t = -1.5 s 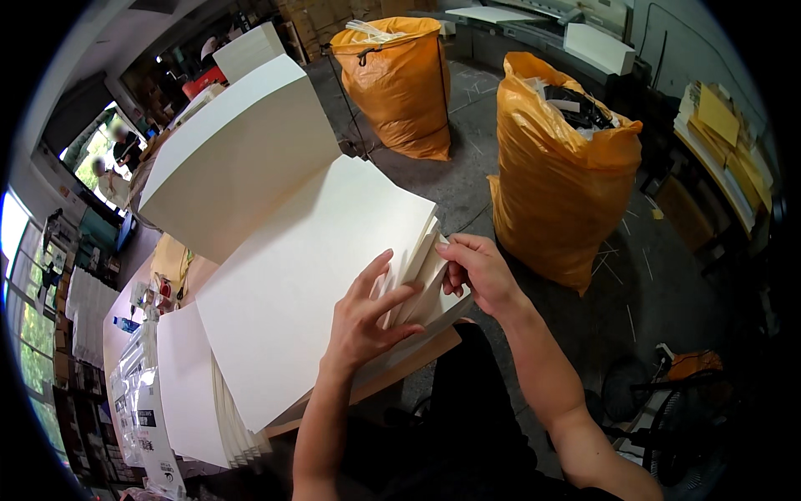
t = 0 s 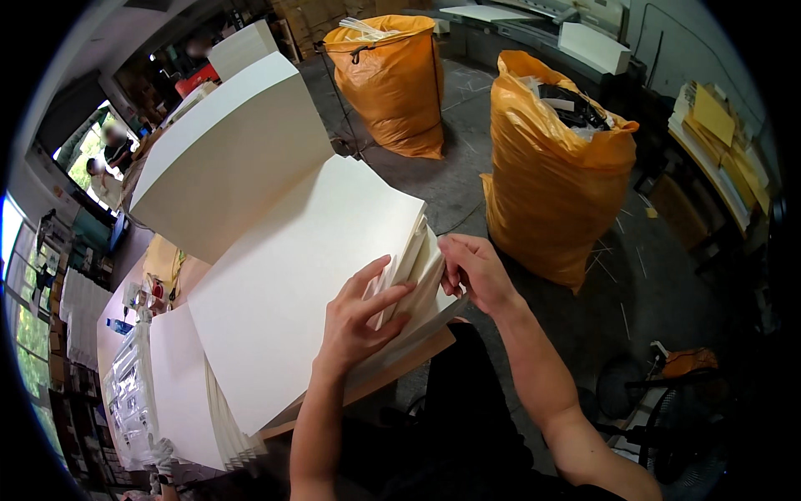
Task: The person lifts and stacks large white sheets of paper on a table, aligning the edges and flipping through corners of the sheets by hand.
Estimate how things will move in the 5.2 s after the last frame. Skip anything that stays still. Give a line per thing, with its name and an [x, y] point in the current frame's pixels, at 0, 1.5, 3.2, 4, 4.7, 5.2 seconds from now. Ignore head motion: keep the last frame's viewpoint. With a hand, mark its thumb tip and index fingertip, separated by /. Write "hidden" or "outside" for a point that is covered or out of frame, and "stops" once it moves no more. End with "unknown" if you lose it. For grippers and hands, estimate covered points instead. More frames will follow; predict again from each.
fanned batch of white paper sheets: [304, 283] [293, 288] [150, 393] [171, 403] [182, 392] [182, 392]
thick stack of white paper: [407, 341] [407, 341] [407, 341] [407, 341] [327, 288] [320, 291]
left hand: [397, 315]/[407, 286] [335, 354]/[320, 324] [199, 467]/[194, 455] [206, 456]/[208, 442] [263, 411]/[266, 395] [239, 416]/[249, 400]
right hand: [439, 243]/[453, 268] [423, 328]/[420, 292] [168, 356]/[167, 342] [218, 455]/[210, 434] [469, 271]/[459, 270] [473, 286]/[461, 283]

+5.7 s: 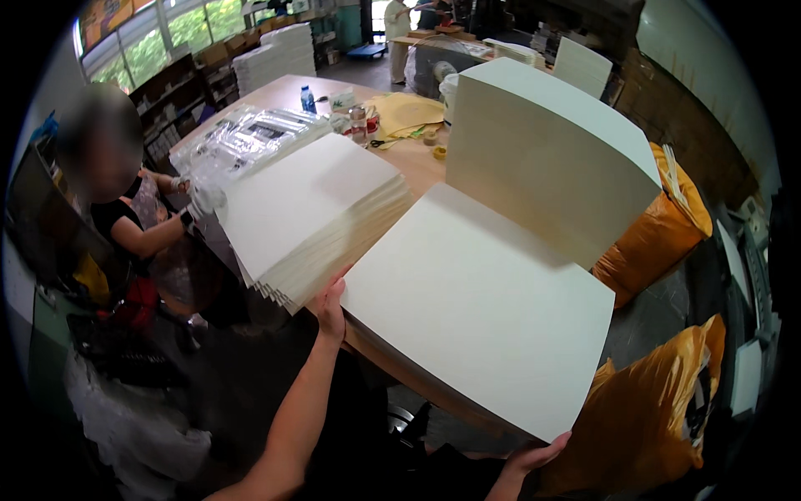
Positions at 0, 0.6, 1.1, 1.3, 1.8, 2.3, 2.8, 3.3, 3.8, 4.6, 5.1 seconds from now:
thick stack of white paper: [482, 307] [471, 304] [476, 310] [480, 310] [502, 316] [535, 343] [541, 439] stops
left hand: [339, 281]/[352, 266] [329, 289]/[354, 288] [326, 280]/[351, 281] [330, 283]/[345, 280] [330, 274]/[342, 262] [507, 385]/[518, 384] [511, 387]/[527, 383] [501, 410]/[530, 379] [505, 379]/[533, 374] [502, 401]/[529, 390] [508, 394]/[534, 389]
right hand: [568, 437]/[566, 411] [576, 434]/[570, 412] [571, 427]/[566, 405] [571, 429]/[563, 408] [563, 429]/[557, 408] [563, 435]/[560, 420] [572, 408]/[564, 432] [595, 399]/[577, 416] [583, 396]/[569, 418] [595, 397]/[577, 419] [593, 398]/[576, 421]

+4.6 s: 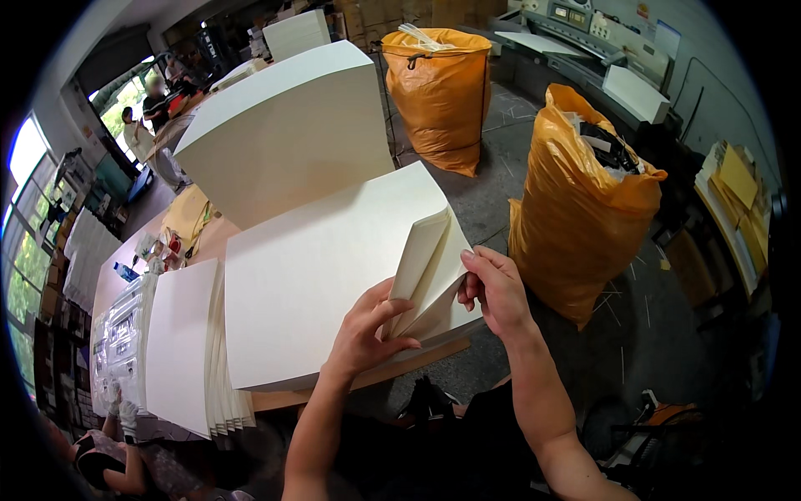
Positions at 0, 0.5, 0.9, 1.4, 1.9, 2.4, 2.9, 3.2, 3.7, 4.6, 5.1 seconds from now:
fanned batch of white paper sheets: [333, 273] [335, 271] [337, 271] [347, 265] [334, 268] [335, 266] [338, 266] [337, 266] [338, 266] [340, 266] [353, 263]
left hand: [409, 331]/[412, 305] [406, 323]/[412, 301] [411, 336]/[412, 303] [416, 319]/[419, 282] [408, 306]/[425, 293] [428, 338]/[424, 299] [410, 314]/[426, 292] [415, 323]/[425, 301] [417, 321]/[423, 296] [416, 327]/[428, 301] [419, 339]/[445, 307]
right hand: [467, 252]/[473, 282] [466, 254]/[476, 283] [461, 311]/[472, 303] [453, 323]/[456, 310] [465, 268]/[482, 293] [466, 260]/[468, 280] [465, 266]/[476, 290] [468, 262]/[473, 285] [469, 265]/[476, 290] [470, 261]/[477, 288] [440, 346]/[434, 327]

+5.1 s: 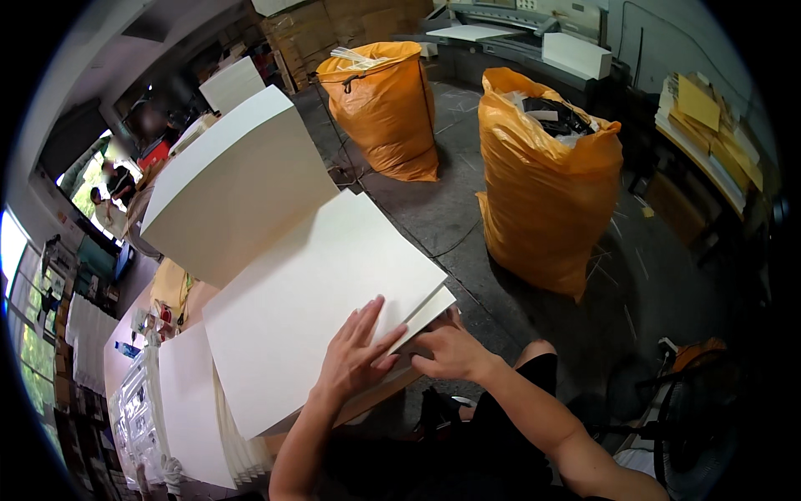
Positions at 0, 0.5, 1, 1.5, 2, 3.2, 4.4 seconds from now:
fanned batch of white paper sheets: [315, 301] [313, 302] [301, 305] [298, 304] [301, 303] [302, 305] [314, 303]
left hand: [395, 357]/[407, 323] [395, 335]/[385, 294] [391, 338]/[394, 314] [400, 348]/[396, 315] [385, 334]/[399, 314] [397, 346]/[400, 319] [400, 350]/[414, 314]
right hand: [418, 360]/[409, 343] [453, 308]/[476, 313] [412, 284]/[430, 302] [418, 279]/[433, 300] [418, 286]/[437, 305] [423, 279]/[436, 302] [418, 360]/[410, 340]

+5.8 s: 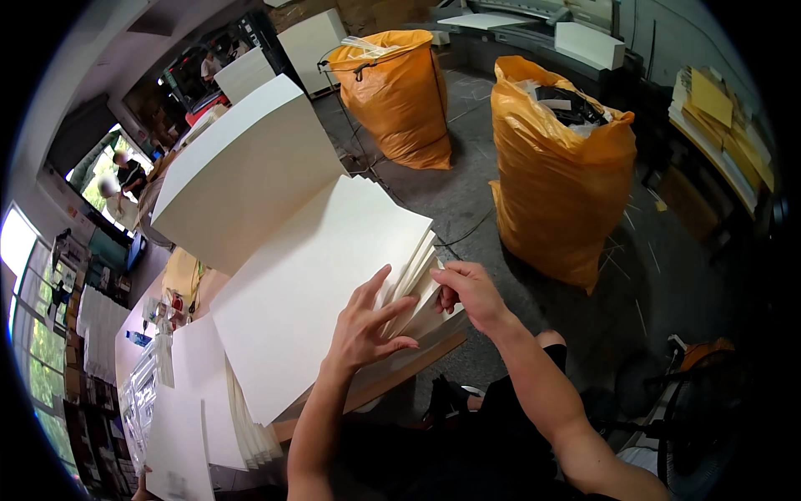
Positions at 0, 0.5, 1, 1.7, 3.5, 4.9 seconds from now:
fanned batch of white paper sheets: [315, 287] [317, 287] [321, 286] [317, 286] [326, 289] [269, 334]
left hand: [418, 340]/[416, 300] [403, 327]/[416, 299] [410, 336]/[418, 307] [398, 322]/[416, 303] [429, 386]/[436, 374] [258, 431]/[242, 404]
right hand: [435, 270]/[442, 291] [440, 278]/[450, 297] [440, 274]/[447, 295] [440, 275]/[448, 299] [426, 295]/[412, 288] [411, 268]/[411, 262]

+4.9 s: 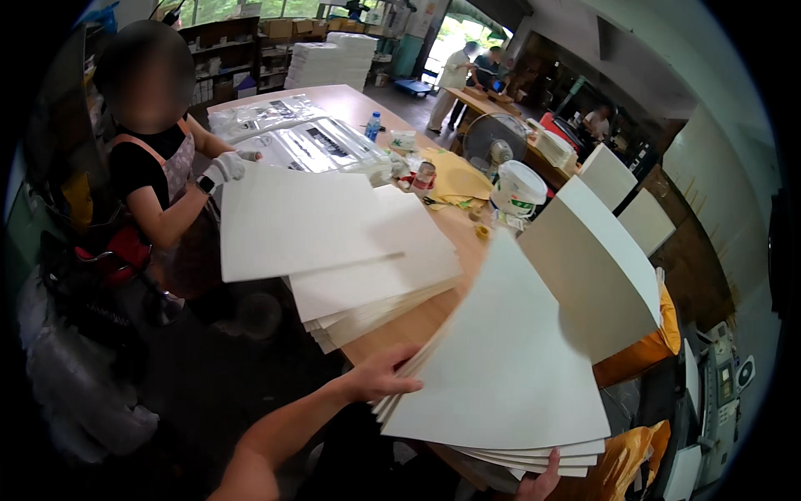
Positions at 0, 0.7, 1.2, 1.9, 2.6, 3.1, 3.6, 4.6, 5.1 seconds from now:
fanned batch of white paper sheets: [503, 366] [367, 214] [352, 237] [359, 240] stops
thick stack of white paper: [433, 427] [433, 427] [433, 427] [433, 427] [489, 378] [479, 382] [479, 378] [473, 375] [473, 376]
left hand: [421, 384]/[428, 347] [292, 268]/[296, 249] [293, 284]/[297, 269] [269, 284]/[270, 276] [388, 340]/[397, 342] [384, 353]/[391, 348] [366, 333]/[382, 331] [380, 344]/[384, 329] [379, 345]/[382, 328]
right hand: [553, 451]/[551, 445] [446, 232]/[446, 230] [424, 258]/[426, 263] [586, 460]/[582, 457] [520, 476]/[504, 468] [514, 476]/[498, 470] [503, 480]/[487, 475] [536, 485]/[522, 481] [531, 486]/[518, 483]

